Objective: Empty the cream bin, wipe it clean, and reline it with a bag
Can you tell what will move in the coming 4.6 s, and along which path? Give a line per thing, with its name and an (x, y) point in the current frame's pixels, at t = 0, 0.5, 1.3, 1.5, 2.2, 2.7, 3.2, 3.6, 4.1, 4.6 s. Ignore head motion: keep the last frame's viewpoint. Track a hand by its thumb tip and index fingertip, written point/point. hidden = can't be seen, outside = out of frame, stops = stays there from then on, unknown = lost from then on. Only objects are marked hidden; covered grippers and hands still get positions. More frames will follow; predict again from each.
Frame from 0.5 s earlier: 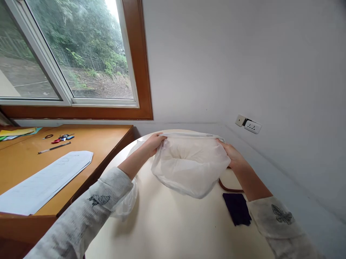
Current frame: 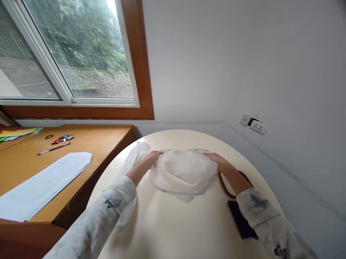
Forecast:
translucent white bin liner: (188, 174) (184, 179) (184, 180) (184, 180) (184, 184) (183, 195) (181, 198) (181, 198) (181, 192) (184, 203)

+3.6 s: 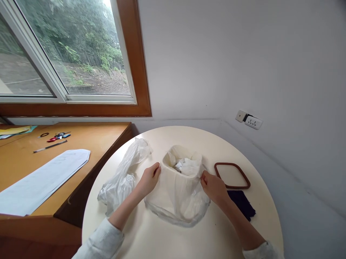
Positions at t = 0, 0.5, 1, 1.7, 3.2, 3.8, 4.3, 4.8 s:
brown bin rim ring: (232, 176) (232, 176) (232, 176) (232, 176) (204, 133) (184, 144) (181, 152) (183, 155)
left hand: (161, 168)/(158, 175) (159, 171)/(155, 179) (185, 182)/(186, 169) (182, 178)/(180, 176) (168, 146)/(173, 147) (167, 143)/(169, 142) (168, 146)/(171, 150) (169, 148)/(174, 148)
right hand: (204, 177)/(204, 182) (206, 173)/(205, 176) (193, 167)/(188, 173) (197, 162)/(196, 172) (197, 143)/(200, 147) (174, 159)/(170, 163) (177, 166)/(171, 170) (182, 168)/(177, 171)

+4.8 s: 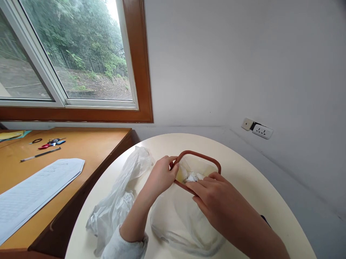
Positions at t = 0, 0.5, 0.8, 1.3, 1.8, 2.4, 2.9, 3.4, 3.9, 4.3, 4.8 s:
translucent white bin liner: (183, 214) (183, 214) (183, 214) (183, 214) (183, 214) (183, 214) (183, 214) (183, 214) (197, 238) (190, 234) (181, 176)
small cream bin: (190, 191) (190, 191) (190, 191) (190, 191) (190, 191) (190, 191) (190, 191) (199, 193) (195, 206) (189, 205) (174, 162)
brown bin rim ring: (197, 173) (194, 177) (195, 177) (195, 175) (200, 176) (202, 176) (202, 177) (201, 178) (196, 187) (190, 187) (172, 150)
purple cloth: (264, 219) (264, 219) (264, 219) (264, 219) (264, 219) (264, 219) (264, 219) (264, 219) (264, 219) (264, 219) (265, 242)
left hand: (178, 163)/(182, 162) (178, 163)/(183, 156) (178, 162)/(184, 156) (178, 162)/(185, 156) (184, 159)/(190, 155) (182, 165)/(191, 156) (182, 167)/(192, 160) (179, 169)/(187, 159) (179, 190)/(175, 185) (186, 220)/(178, 209) (185, 162)/(178, 163)
right hand: (198, 193)/(190, 197) (204, 177)/(197, 173) (204, 188)/(207, 154) (203, 198)/(200, 159) (210, 194)/(208, 159) (211, 195)/(206, 162) (211, 196)/(204, 167) (210, 198)/(206, 165) (213, 169)/(209, 153) (239, 201)/(234, 179) (244, 233)/(239, 211)

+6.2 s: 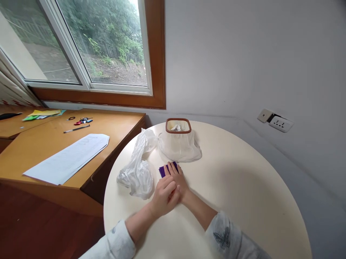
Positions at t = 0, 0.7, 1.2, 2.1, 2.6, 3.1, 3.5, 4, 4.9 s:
left hand: (177, 186)/(173, 197) (194, 214)/(200, 190) unknown
right hand: (161, 181)/(164, 165) (208, 207)/(200, 189) (205, 210)/(201, 189) (204, 210)/(201, 188) (203, 213)/(200, 188) (203, 219)/(201, 190) (203, 224)/(201, 189) (204, 231)/(200, 189) (183, 134)/(184, 135)

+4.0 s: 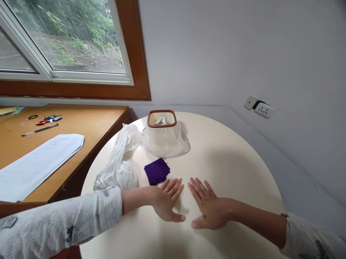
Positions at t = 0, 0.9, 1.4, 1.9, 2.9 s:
translucent white bin liner: (165, 137) (165, 140) (197, 158) (199, 202) (200, 200)
small cream bin: (162, 129) (162, 132) (197, 149) (193, 189) (194, 181)
brown bin rim ring: (162, 119) (161, 119) (199, 135) (195, 169) (196, 163)
left hand: (183, 221)/(184, 187) (174, 188)/(170, 170) (175, 182)/(163, 158) unknown
right hand: (192, 229)/(188, 185) (167, 129)/(168, 130) (206, 149)/(207, 153) (218, 195)/(211, 196) (212, 182)/(205, 181)

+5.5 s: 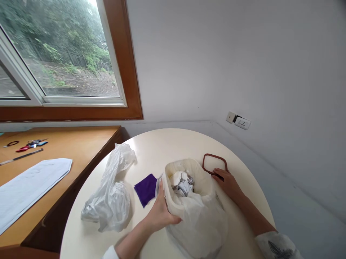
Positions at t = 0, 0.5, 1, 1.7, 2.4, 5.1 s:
translucent white bin liner: hidden (195, 210) (194, 208) (190, 206) (197, 183) hidden
small cream bin: hidden (187, 195) (188, 195) (188, 195) (188, 195) (175, 161)
right hand: (215, 175)/(212, 171) (215, 176)/(213, 170) (217, 174)/(215, 171) (205, 187)/(206, 188) (241, 153)/(233, 155) (177, 169)/(177, 162)

